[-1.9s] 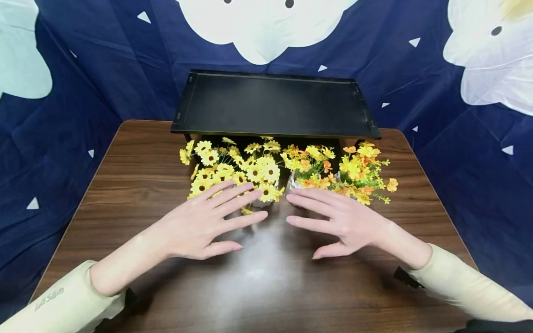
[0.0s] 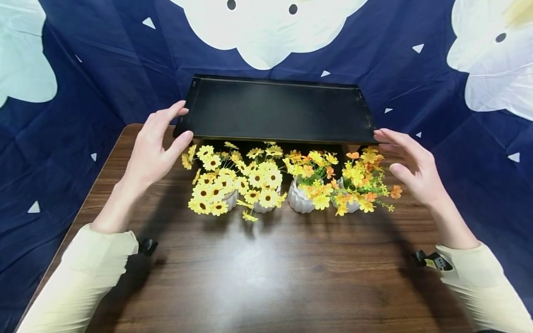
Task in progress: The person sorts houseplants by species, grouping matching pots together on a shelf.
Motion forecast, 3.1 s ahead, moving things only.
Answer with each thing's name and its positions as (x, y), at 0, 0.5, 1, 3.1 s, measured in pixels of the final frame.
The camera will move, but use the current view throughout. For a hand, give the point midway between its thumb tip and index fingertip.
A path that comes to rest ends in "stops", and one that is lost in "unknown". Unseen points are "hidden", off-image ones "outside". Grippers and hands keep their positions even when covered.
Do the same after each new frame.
left hand: (180, 117) (166, 112) (165, 115) (171, 131)
right hand: (380, 146) (395, 142) (399, 149) unknown

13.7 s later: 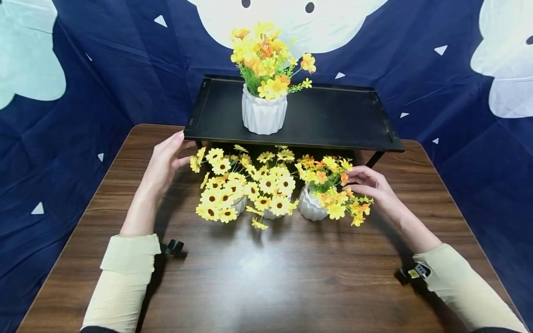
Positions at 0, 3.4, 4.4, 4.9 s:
white pot of yellow and orange flowers: (325, 189) hidden (361, 91) (352, 90)

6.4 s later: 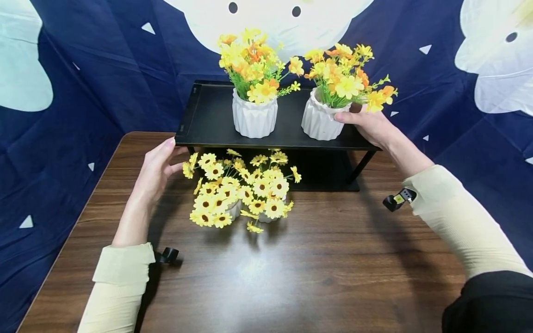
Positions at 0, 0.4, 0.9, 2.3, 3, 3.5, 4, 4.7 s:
right hand: (327, 98) (327, 99) (326, 99) (370, 120) (361, 147) (338, 165) (312, 179) (283, 196)

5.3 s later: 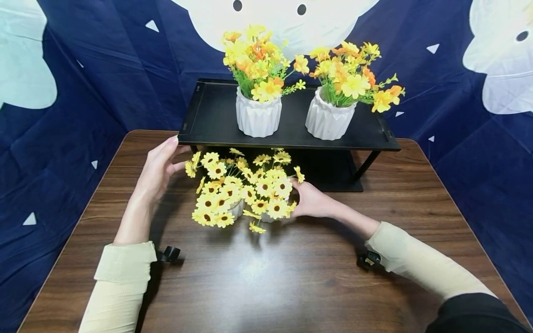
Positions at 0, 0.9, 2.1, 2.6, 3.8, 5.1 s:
white pot of yellow daisies: (271, 189) (272, 189) (293, 180) (286, 170) (263, 163) (259, 163)
right hand: (281, 199) (273, 199) (293, 183) (284, 168) (259, 158) (255, 159)

